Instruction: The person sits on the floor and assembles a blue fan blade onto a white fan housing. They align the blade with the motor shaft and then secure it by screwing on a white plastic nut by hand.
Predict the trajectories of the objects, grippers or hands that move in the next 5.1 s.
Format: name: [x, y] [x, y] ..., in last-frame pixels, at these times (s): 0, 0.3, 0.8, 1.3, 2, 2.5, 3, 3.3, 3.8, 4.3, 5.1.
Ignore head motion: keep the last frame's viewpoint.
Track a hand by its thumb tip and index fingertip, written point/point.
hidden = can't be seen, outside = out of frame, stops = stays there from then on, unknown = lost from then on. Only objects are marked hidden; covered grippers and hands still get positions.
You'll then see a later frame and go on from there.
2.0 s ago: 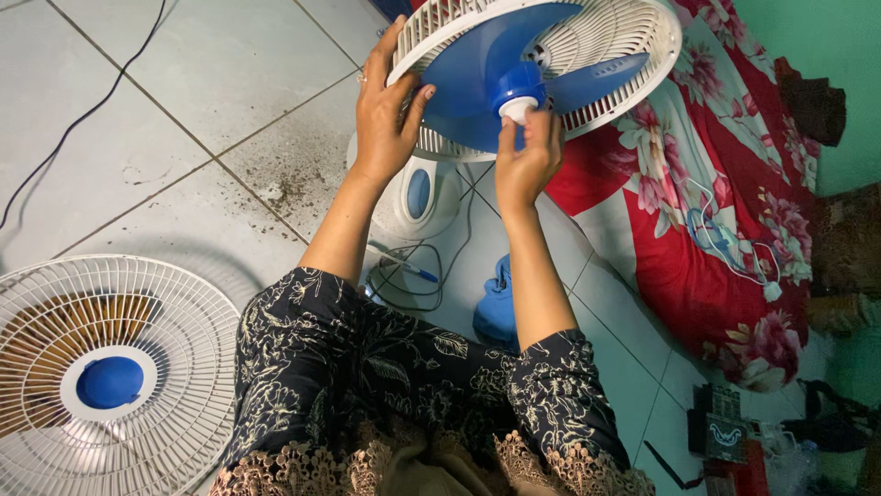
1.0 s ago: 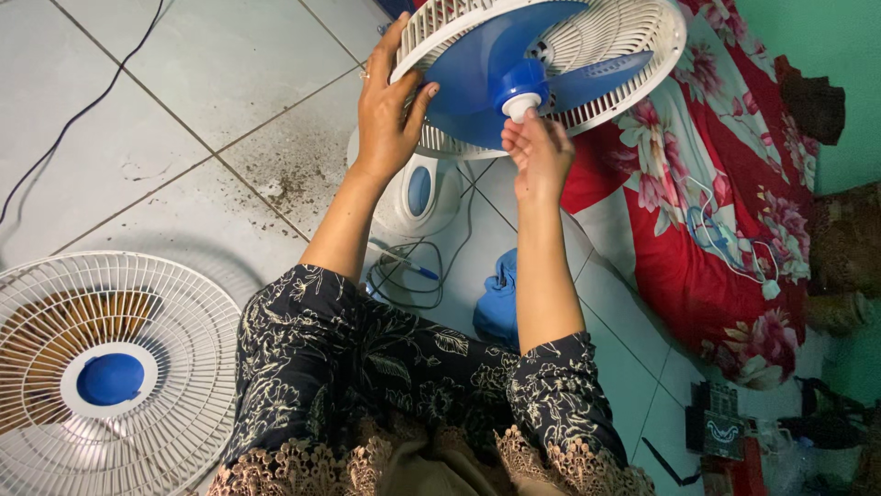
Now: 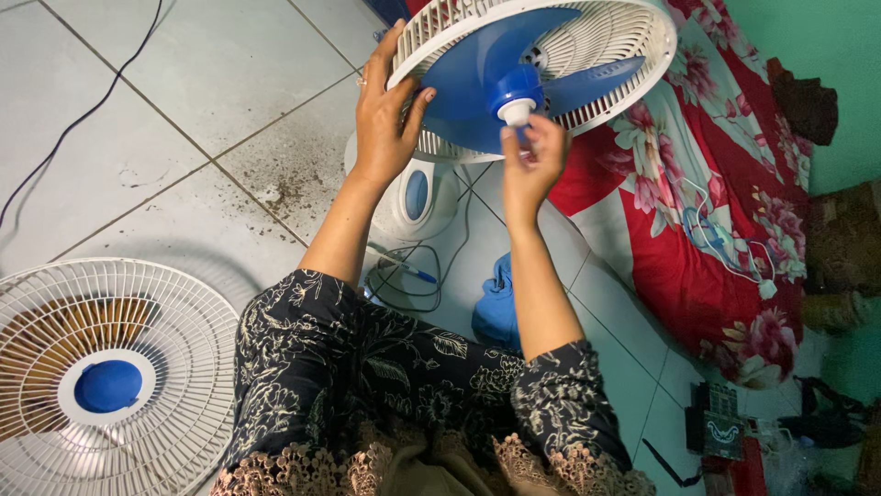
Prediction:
right hand: [507, 132]/[531, 117] [527, 115]/[525, 118] [507, 121]/[520, 111] [504, 130]/[527, 113] [514, 111]/[528, 112] [513, 117]/[516, 105] [529, 111]/[529, 117] [513, 119]/[526, 117] [516, 121]/[520, 113] [532, 111]/[536, 112] [537, 108]/[535, 113]

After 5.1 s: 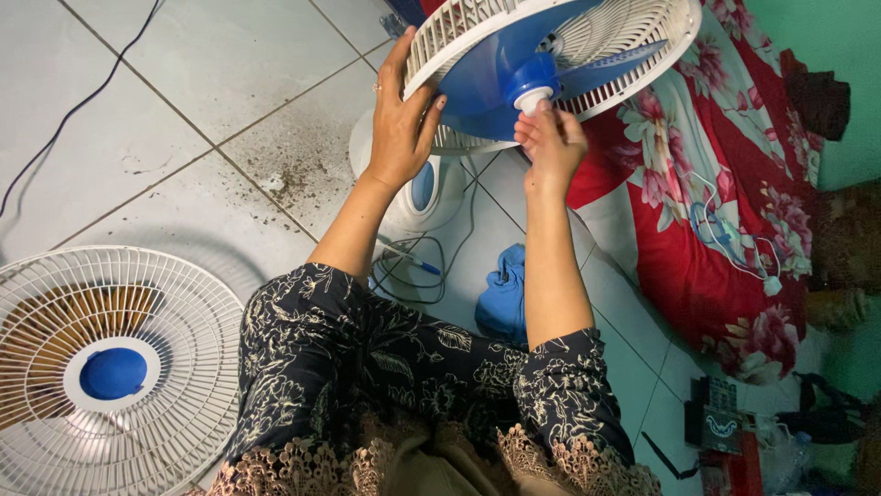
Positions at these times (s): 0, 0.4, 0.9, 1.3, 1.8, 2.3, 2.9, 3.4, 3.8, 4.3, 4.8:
right hand: [546, 101]/[542, 107] [521, 110]/[536, 104] [519, 119]/[534, 101] [539, 110]/[530, 113] [518, 118]/[533, 110] [518, 124]/[526, 105] [538, 109]/[524, 113] [519, 119]/[533, 112] [513, 119]/[529, 103] [542, 113]/[531, 115] [517, 113]/[530, 111]

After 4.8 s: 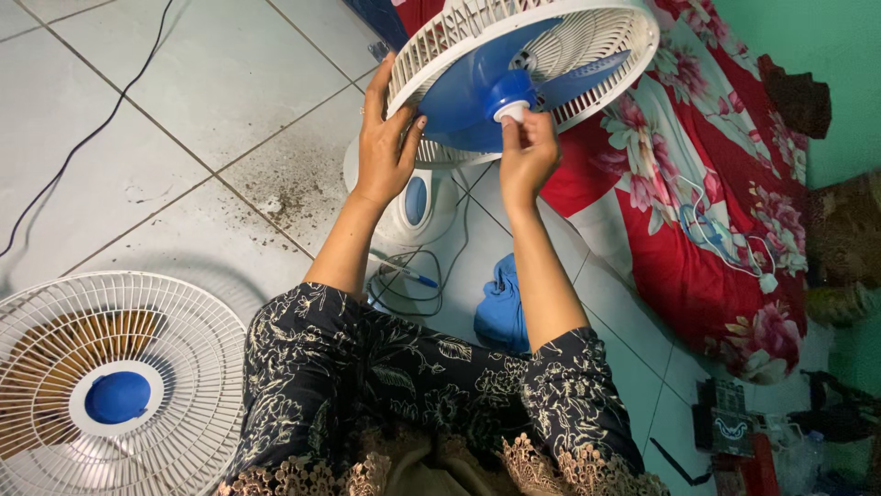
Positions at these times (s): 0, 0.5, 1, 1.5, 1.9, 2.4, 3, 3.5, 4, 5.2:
right hand: [506, 116]/[519, 113] [498, 126]/[504, 114] [528, 117]/[512, 120] [502, 121]/[514, 116] [503, 128]/[506, 111] [530, 113]/[519, 118] [503, 122]/[514, 112] [506, 127]/[525, 115] [515, 116]/[525, 117] [526, 113]/[525, 118]

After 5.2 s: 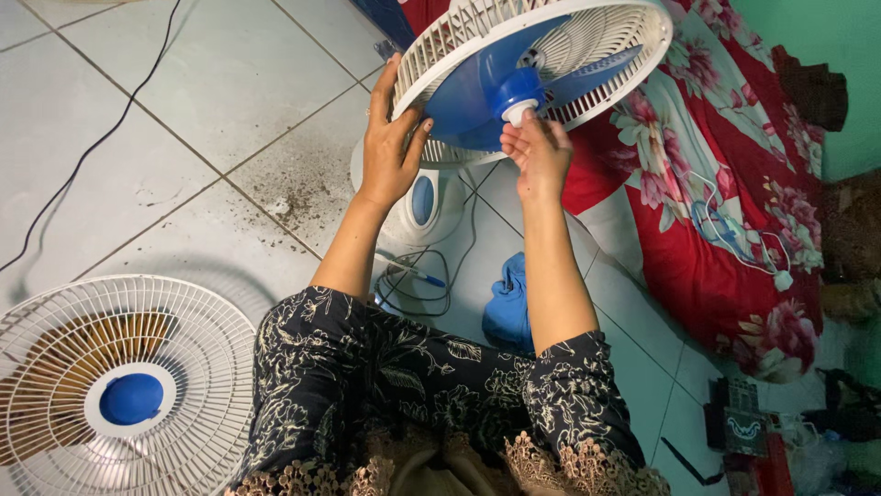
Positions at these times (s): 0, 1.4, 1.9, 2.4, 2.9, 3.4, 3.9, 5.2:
white fan housing with rear grille: [533, 73] [525, 75] [520, 77] [520, 76] [522, 74] [520, 74] [517, 77] [512, 74]
left hand: [429, 122]/[424, 116] [423, 116]/[416, 114] [416, 112]/[408, 112] [391, 140]/[409, 114] [384, 128]/[404, 105] [408, 114]/[399, 109] stops
right hand: [529, 111]/[528, 117] [527, 112]/[524, 118] [497, 124]/[511, 112] [531, 123]/[514, 127] [506, 113]/[519, 114] [502, 123]/[509, 108] [526, 112]/[513, 116] [496, 120]/[516, 109]

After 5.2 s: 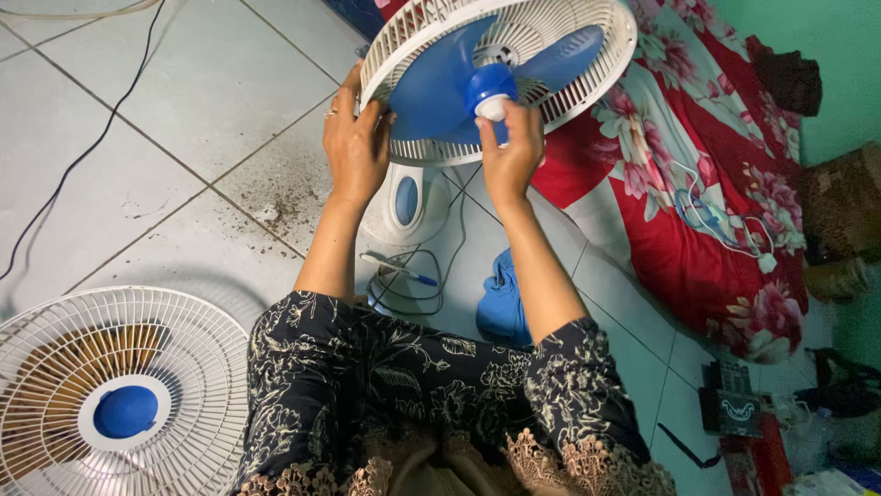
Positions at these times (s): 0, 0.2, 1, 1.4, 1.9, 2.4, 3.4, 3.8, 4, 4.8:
left hand: [391, 114]/[383, 109] [394, 117]/[387, 111] [394, 118]/[387, 111] [393, 118]/[384, 116] [393, 118]/[385, 111] [393, 116]/[385, 110] [372, 120]/[396, 88] [370, 113]/[382, 80] [370, 116]/[382, 80] [376, 116]/[388, 86]
right hand: [485, 118]/[503, 106] [496, 111]/[504, 115] [490, 116]/[505, 113] [487, 112]/[500, 116] [484, 114]/[500, 115] [483, 112]/[499, 118] [543, 119]/[552, 63] [519, 153]/[520, 136] [554, 142]/[556, 129] [542, 124]/[557, 113]

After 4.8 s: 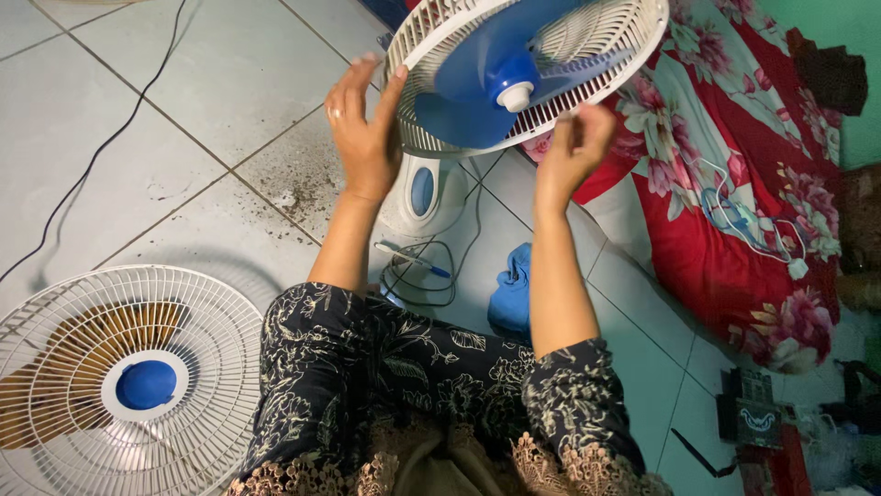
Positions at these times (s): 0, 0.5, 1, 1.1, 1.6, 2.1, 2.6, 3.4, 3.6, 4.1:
left hand: [391, 103]/[403, 72] [448, 122]/[447, 78] [439, 119]/[455, 95] [434, 105]/[434, 77] [466, 74]/[448, 51] [438, 82]/[425, 73] [440, 75]/[428, 64] [439, 73]/[425, 66] [439, 72]/[426, 57] [440, 105]/[435, 73]
right hand: [564, 114]/[580, 103] [531, 91]/[529, 100] [524, 95]/[527, 103] [523, 95]/[526, 102] [512, 102]/[526, 100] [521, 99]/[526, 102] [508, 101]/[523, 109] [505, 99]/[520, 103] [505, 98]/[521, 100] [575, 104]/[598, 64]

